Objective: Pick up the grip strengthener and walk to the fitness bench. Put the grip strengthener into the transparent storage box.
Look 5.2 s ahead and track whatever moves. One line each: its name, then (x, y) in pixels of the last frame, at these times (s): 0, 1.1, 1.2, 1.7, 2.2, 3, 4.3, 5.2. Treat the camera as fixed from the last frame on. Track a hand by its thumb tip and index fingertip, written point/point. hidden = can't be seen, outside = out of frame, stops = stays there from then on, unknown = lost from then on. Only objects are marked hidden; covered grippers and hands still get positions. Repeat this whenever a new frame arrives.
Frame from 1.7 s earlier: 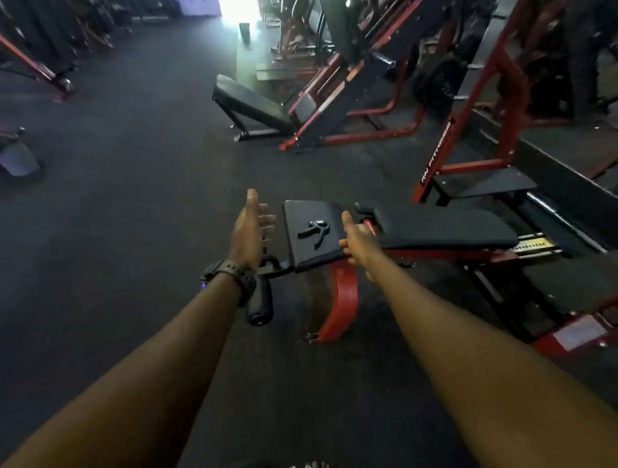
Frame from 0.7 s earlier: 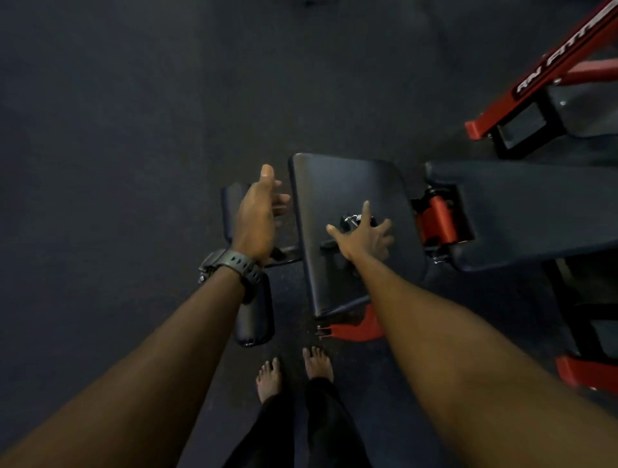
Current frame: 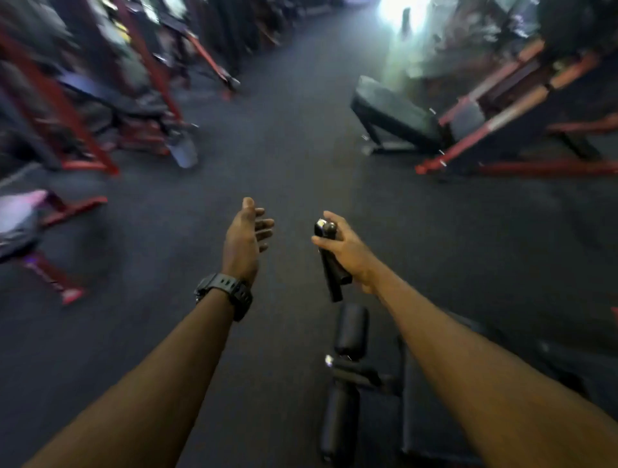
black grip strengthener: (330, 256) outside outside outside outside outside outside (4, 216)
right hand: (301, 239)/(308, 213) outside outside outside outside outside outside outside

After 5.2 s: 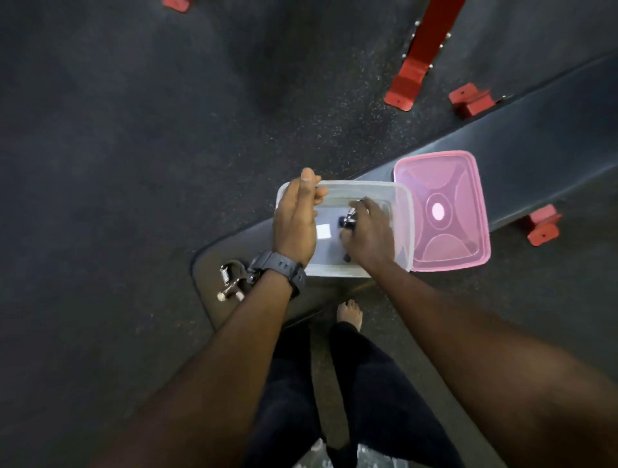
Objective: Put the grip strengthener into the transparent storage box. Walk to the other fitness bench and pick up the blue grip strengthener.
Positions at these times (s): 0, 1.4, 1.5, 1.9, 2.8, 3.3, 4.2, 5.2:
black grip strengthener: (351, 225) (364, 225) (364, 225) (364, 225) (364, 225) (364, 225) hidden hidden
gray and black grip strengthener: (235, 282) (217, 285) (220, 271) (331, 233) (314, 221) (268, 304) hidden hidden
left hand: (301, 173)/(322, 182) (224, 276)/(238, 279) (227, 267)/(240, 268) (328, 226)/(328, 226) (304, 214)/(306, 212) unknown
right hand: (341, 232)/(348, 205) (225, 301)/(225, 286) (232, 295)/(229, 280) (347, 252)/(341, 245) (325, 232)/(324, 230) unknown

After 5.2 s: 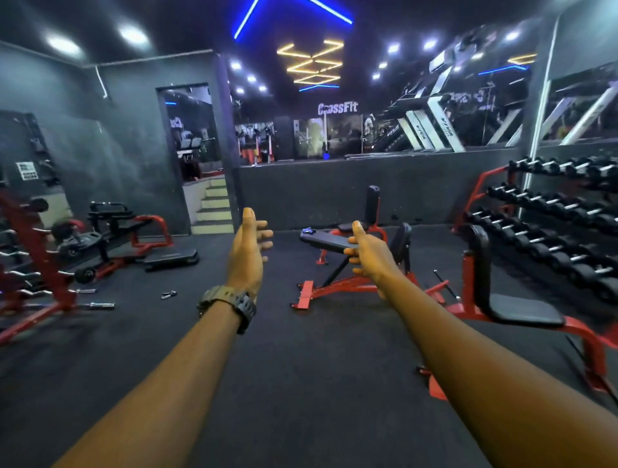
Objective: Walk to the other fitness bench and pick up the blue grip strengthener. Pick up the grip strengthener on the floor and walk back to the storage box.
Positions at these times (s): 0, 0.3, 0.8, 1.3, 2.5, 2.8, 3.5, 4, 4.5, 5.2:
blue grip strengthener: (308, 232) (308, 232) (308, 232) (308, 232) (308, 232) (306, 231) (304, 216) (279, 172) (254, 186) (217, 216)
left hand: (246, 211)/(268, 223) (243, 198)/(259, 207) (271, 188)/(280, 194) (283, 188)/(289, 194) (299, 206)/(303, 211) (296, 212)/(300, 217) (288, 200)/(292, 206) (261, 163)/(264, 167) (234, 175)/(237, 180) (191, 202)/(196, 206)
right hand: (353, 221)/(342, 241) (313, 205)/(310, 221) (310, 192)/(307, 203) (310, 195)/(309, 204) (311, 210)/(310, 216) (305, 220)/(308, 225) (300, 211)/(303, 212) (277, 162)/(277, 165) (251, 176)/(249, 181) (211, 204)/(211, 211)

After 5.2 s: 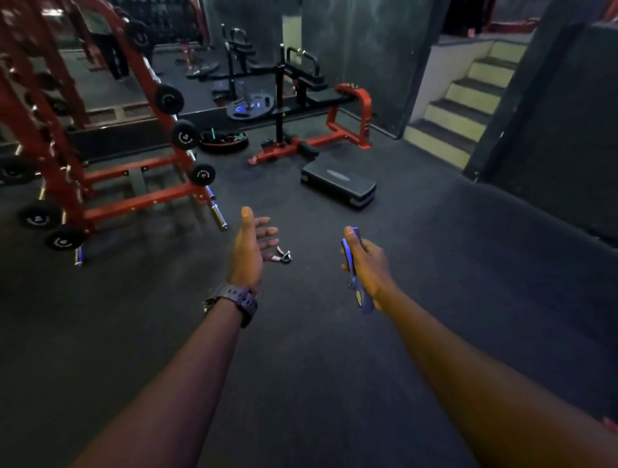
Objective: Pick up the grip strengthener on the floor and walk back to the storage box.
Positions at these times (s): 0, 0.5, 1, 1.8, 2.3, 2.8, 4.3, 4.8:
blue grip strengthener: (355, 273) (338, 181) (307, 164) (304, 189) (294, 233) (296, 249) (182, 4) (58, 12)
gray and black grip strengthener: (281, 256) (281, 256) (281, 256) (281, 256) (281, 256) (283, 254) outside outside
left hand: (245, 204)/(274, 218) (275, 112)/(296, 125) (261, 104)/(275, 117) (270, 152)/(279, 161) (279, 221)/(282, 224) (280, 258)/(283, 249) outside outside
right hand: (348, 227)/(341, 248) (330, 147)/(329, 165) (296, 133)/(297, 151) (295, 169)/(297, 182) (287, 219)/(290, 228) (290, 237)/(293, 245) outside outside

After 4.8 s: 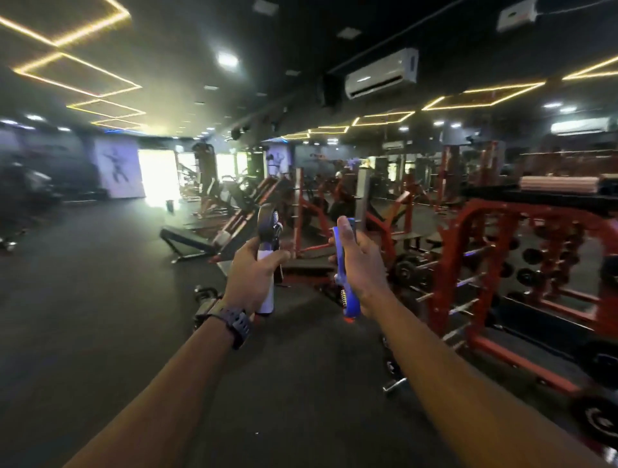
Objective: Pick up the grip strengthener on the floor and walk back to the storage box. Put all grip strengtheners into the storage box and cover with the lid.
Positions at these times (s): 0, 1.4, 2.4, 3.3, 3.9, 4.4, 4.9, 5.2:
blue grip strengthener: (344, 270) outside outside outside outside outside outside outside
gray and black grip strengthener: (268, 253) outside outside outside outside outside outside outside
left hand: (278, 252)/(276, 250) outside outside outside outside outside outside outside
right hand: (331, 219)/(321, 245) outside outside outside outside outside outside outside

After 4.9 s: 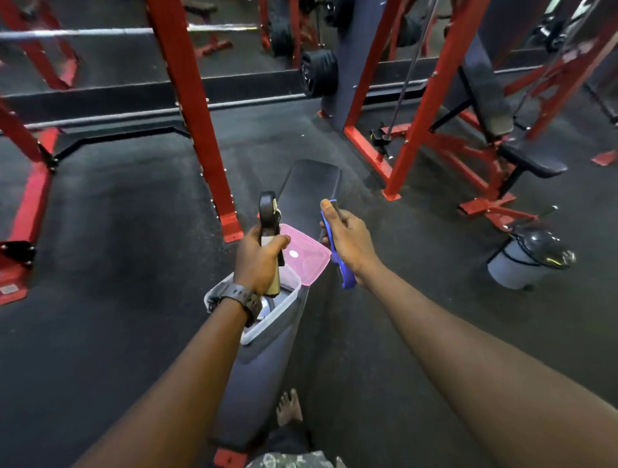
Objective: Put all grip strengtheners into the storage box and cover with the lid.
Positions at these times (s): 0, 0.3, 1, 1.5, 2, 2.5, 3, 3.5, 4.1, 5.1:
blue grip strengthener: (336, 251) (319, 215) (298, 240) (296, 237) (306, 253) (306, 253) (306, 253) (306, 253) (306, 253) (313, 239)
gray and black grip strengthener: (270, 237) (269, 209) (286, 231) (277, 231) (243, 211) (232, 262) (241, 301) (240, 306) (234, 304) (234, 304)
left hand: (285, 239)/(284, 231) (282, 206)/(280, 203) (296, 226)/(292, 224) (287, 226)/(284, 225) (248, 205)/(245, 205) (229, 264)/(215, 259) (236, 299)/(228, 297) (231, 305)/(226, 297) (291, 230)/(293, 227) (310, 247)/(303, 238)
right hand: (324, 203)/(323, 229) (305, 179)/(306, 203) (287, 242)/(301, 231) (285, 240)/(294, 233) (247, 194)/(244, 195) (236, 244)/(237, 247) (244, 289)/(248, 289) (243, 297)/(243, 294) (303, 240)/(300, 240) (316, 243)/(317, 239)

